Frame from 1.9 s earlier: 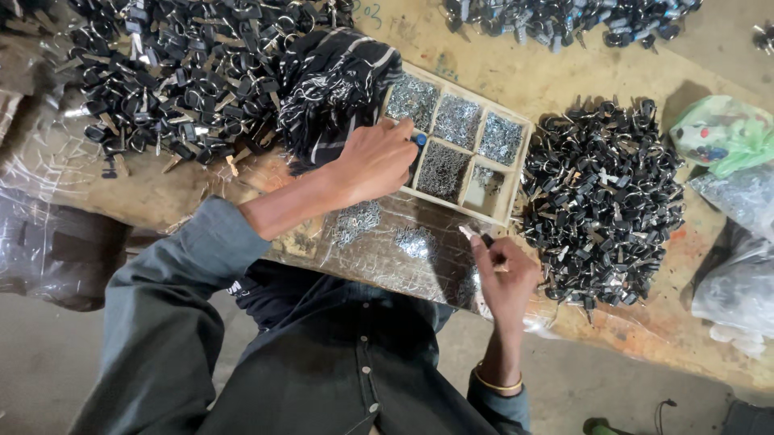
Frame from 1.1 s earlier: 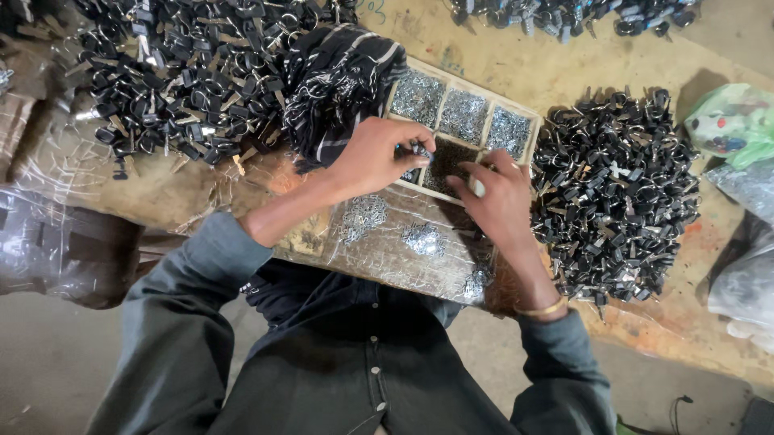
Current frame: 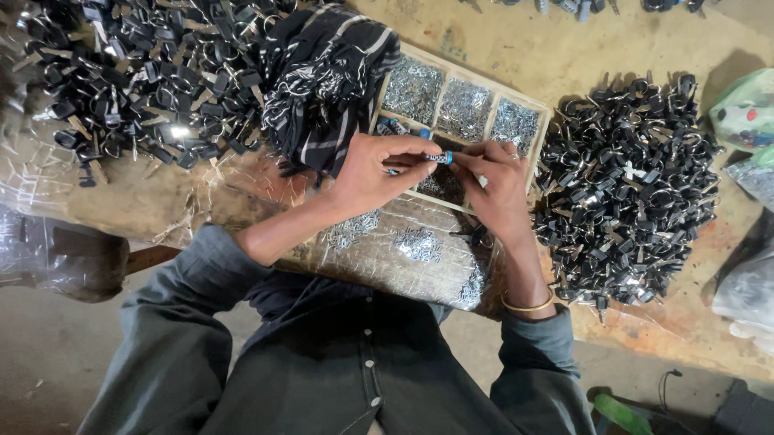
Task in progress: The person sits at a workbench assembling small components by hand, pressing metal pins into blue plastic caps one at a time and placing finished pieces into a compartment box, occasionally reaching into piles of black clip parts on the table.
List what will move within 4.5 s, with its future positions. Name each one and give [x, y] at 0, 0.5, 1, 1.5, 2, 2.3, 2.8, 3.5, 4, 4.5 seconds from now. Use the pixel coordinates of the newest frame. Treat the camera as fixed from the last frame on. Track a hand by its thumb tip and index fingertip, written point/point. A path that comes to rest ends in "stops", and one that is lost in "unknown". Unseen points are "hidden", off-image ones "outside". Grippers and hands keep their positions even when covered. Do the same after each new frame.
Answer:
right hand: [455, 168]/[453, 156] [452, 170]/[451, 158] [446, 170]/[447, 151] [446, 164]/[451, 157] [445, 164]/[440, 154] [440, 164]/[435, 154] [437, 169]/[435, 157] [439, 169]/[448, 164] [449, 156]/[445, 154] [447, 160]/[443, 152]

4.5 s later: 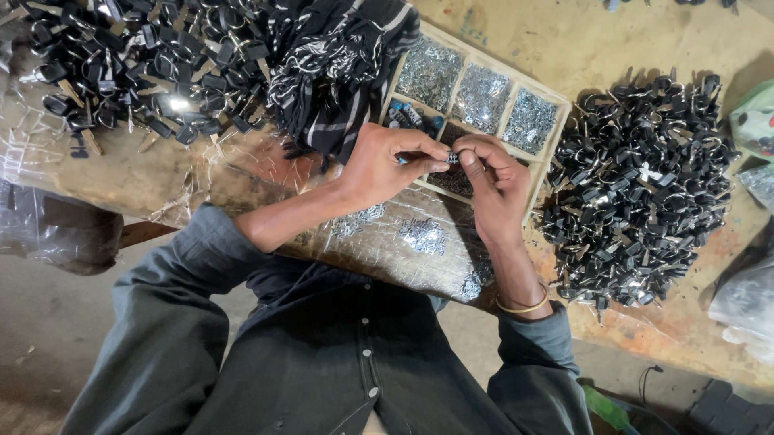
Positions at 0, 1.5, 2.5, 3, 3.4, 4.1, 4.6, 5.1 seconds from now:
blue-capped metal lock cylinder: [452, 157] [442, 154] [338, 250] [300, 287] [336, 295] [362, 294] stops
left hand: [442, 164]/[443, 152] [435, 160]/[440, 150] [326, 256]/[322, 242] [293, 297]/[290, 281] [325, 306]/[326, 289] [353, 305]/[354, 291] stops
right hand: [464, 158]/[460, 149] [453, 160]/[453, 149] [369, 288]/[385, 272] [331, 296]/[346, 259] [370, 299]/[373, 297] [369, 303]/[382, 296] [404, 313]/[423, 290] [379, 311]/[380, 306]

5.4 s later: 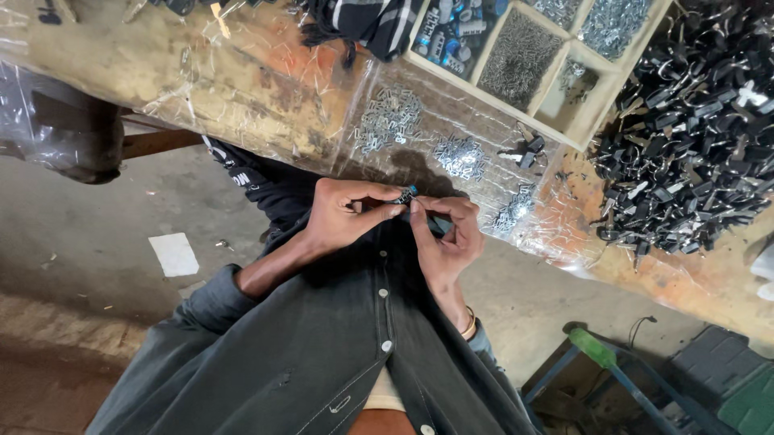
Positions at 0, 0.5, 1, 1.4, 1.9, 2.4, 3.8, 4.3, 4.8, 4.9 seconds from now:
blue-capped metal lock cylinder: [405, 196] [384, 183] [388, 182] [358, 177] [398, 194] [392, 191] [424, 206] [418, 197] [419, 191] [420, 190]
left hand: [393, 208]/[394, 193] [375, 198]/[373, 182] [377, 196]/[377, 181] [349, 193]/[345, 177] [389, 207]/[388, 188] [381, 209]/[381, 189] [410, 218]/[412, 205] [406, 209]/[407, 192] [407, 203]/[408, 187] [407, 203]/[410, 186]
right hand: [415, 206]/[431, 206] [414, 186]/[426, 158] [413, 210]/[450, 174] [377, 202]/[378, 170] [414, 204]/[420, 195] [418, 218]/[429, 199] [471, 215]/[466, 204] [470, 224]/[506, 201] [453, 224]/[456, 219] [446, 224]/[451, 215]

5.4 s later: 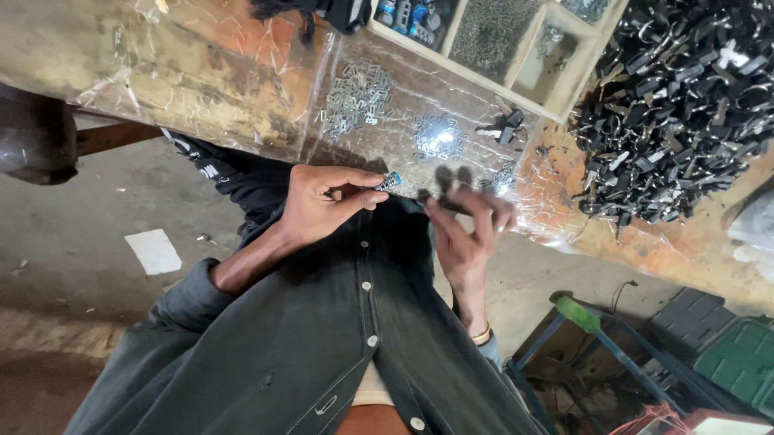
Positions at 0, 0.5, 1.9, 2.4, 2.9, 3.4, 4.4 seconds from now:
blue-capped metal lock cylinder: [388, 182] [391, 185] [392, 177] [394, 188] [373, 166] [390, 173] [407, 189]
set of black-headed keys: [504, 126] [504, 126] [504, 126] [504, 126] [504, 126] [504, 126] [544, 164]
left hand: [377, 196]/[378, 179] [374, 199]/[378, 180] [380, 194]/[380, 174] [376, 204]/[383, 191] [362, 180]/[360, 161] [382, 189]/[379, 172] [403, 198]/[410, 176]
right hand: [421, 210]/[431, 200] [395, 199]/[414, 186] [408, 196]/[405, 181] [397, 204]/[403, 185] [396, 171]/[411, 145] [403, 195]/[437, 171] [538, 153]/[556, 157]

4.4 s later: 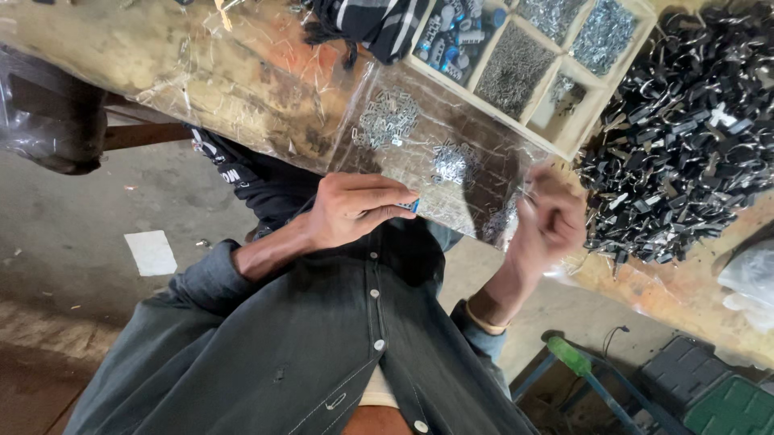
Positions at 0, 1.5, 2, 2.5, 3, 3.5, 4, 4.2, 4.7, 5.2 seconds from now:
blue-capped metal lock cylinder: hidden hidden hidden hidden hidden [496, 26] [549, 35] [553, 25] [552, 15] [546, 13]
set of black-headed keys: hidden hidden [610, 221] [600, 202] [539, 202] [507, 158] [508, 145] stops
left hand: [404, 214]/[412, 194] [438, 245]/[449, 219] [481, 129]/[485, 109] [487, 34]/[497, 24] [459, 38]/[502, 24] [490, 36]/[500, 13] [533, 43]/[555, 17] [538, 36]/[557, 8] [540, 29]/[548, 4] [537, 25]/[545, 1]
right hand: [527, 184]/[542, 189] [617, 192]/[657, 166] [645, 221]/[651, 219] [611, 201]/[629, 196] [576, 193]/[583, 197] [556, 150]/[572, 139] [543, 71]/[551, 55] [566, 54]/[578, 36] [572, 16]/[571, 9] [557, 16]/[561, 1]

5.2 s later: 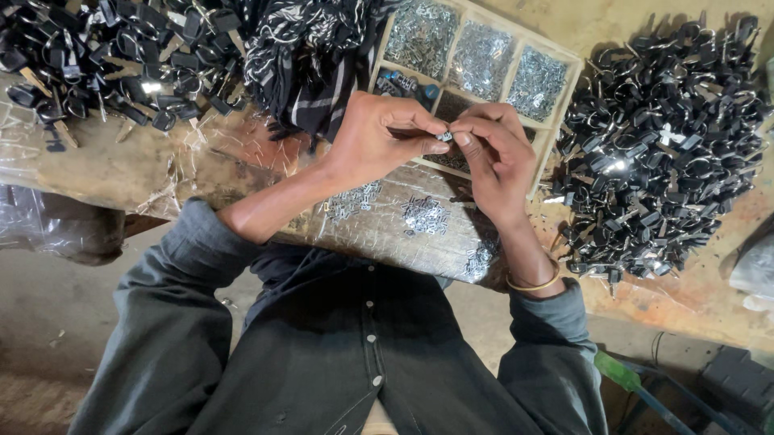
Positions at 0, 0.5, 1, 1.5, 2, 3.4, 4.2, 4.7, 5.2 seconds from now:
left hand: [441, 146]/[441, 129] [436, 145]/[439, 128] [439, 139]/[440, 124] [440, 139]/[441, 122] [438, 138]/[442, 123] [441, 132]/[444, 116] [439, 130]/[446, 116] stops
right hand: [457, 135]/[456, 125] [460, 143]/[465, 115] [458, 139]/[466, 131] [463, 130]/[465, 121] [461, 135]/[459, 121] [460, 136]/[466, 125] [456, 125]/[459, 119] [469, 119]/[471, 117] [465, 123]/[466, 113]

